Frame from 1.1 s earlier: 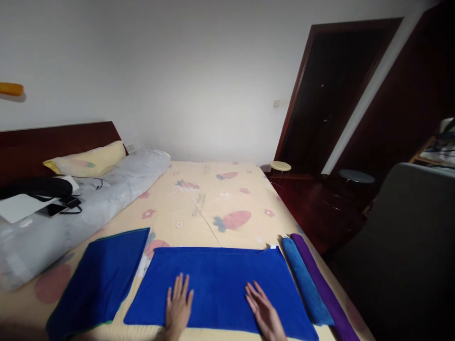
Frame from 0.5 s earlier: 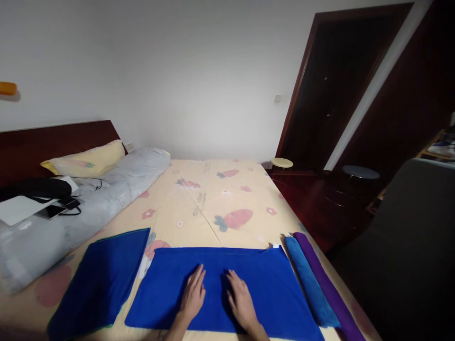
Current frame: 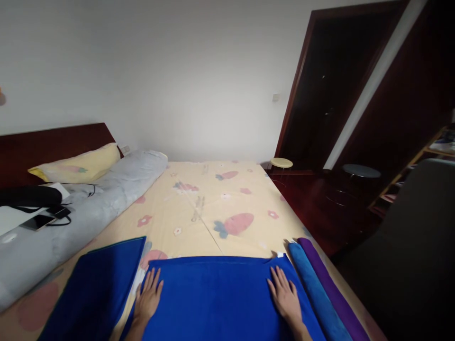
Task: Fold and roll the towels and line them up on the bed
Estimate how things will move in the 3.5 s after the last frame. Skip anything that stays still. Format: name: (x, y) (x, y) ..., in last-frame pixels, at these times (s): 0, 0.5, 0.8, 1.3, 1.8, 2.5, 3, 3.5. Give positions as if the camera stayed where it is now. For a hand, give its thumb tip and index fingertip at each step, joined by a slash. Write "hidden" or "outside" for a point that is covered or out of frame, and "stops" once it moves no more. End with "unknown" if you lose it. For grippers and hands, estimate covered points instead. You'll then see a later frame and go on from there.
left hand: (162, 282)/(159, 269) (213, 288)/(216, 272) (177, 266)/(176, 255) (203, 265)/(206, 251) (170, 265)/(161, 253) (214, 265)/(216, 252) (174, 260)/(165, 250) (205, 264)/(205, 250)
right hand: (267, 282)/(271, 268) (225, 285)/(222, 271) (260, 267)/(259, 255) (225, 270)/(222, 256) (260, 265)/(264, 252) (215, 269)/(213, 255) (269, 262)/(279, 253) (234, 263)/(235, 251)

